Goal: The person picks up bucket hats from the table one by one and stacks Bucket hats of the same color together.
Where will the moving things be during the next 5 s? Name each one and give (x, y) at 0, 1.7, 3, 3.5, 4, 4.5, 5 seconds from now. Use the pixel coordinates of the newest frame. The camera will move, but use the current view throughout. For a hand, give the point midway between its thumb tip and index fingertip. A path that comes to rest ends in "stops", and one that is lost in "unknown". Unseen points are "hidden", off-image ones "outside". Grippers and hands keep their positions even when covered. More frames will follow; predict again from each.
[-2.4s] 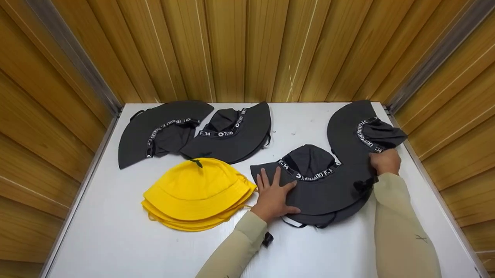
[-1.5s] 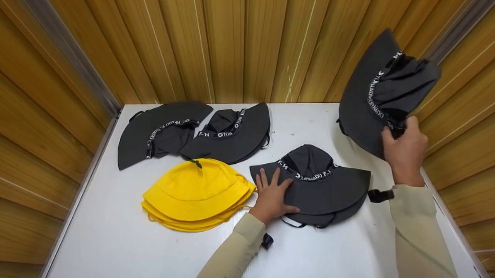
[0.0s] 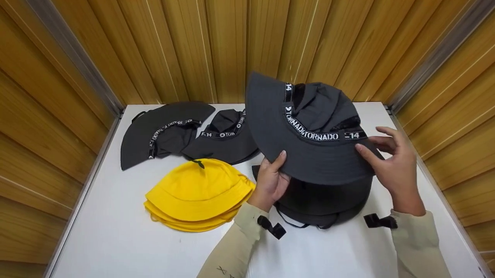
dark gray bucket hat: (309, 131) (325, 150) (313, 181) stops
dark gray bucket hat: (228, 137) (228, 137) (228, 137) (228, 137) (228, 137) (237, 134) (237, 132)
left hand: (288, 149) (275, 141) (274, 188) (256, 159) (213, 135) (204, 140) (209, 136)
right hand: (370, 140) (382, 138) (360, 172) (310, 195) (310, 195) unknown

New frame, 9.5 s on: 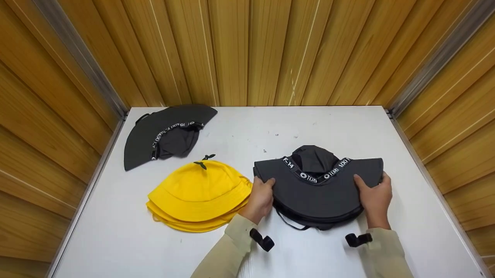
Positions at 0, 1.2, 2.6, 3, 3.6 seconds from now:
dark gray bucket hat: (166, 133) (166, 133) hidden (175, 132) (185, 117)
left hand: (271, 177) (193, 147) unknown
right hand: (375, 175) (314, 191) stops

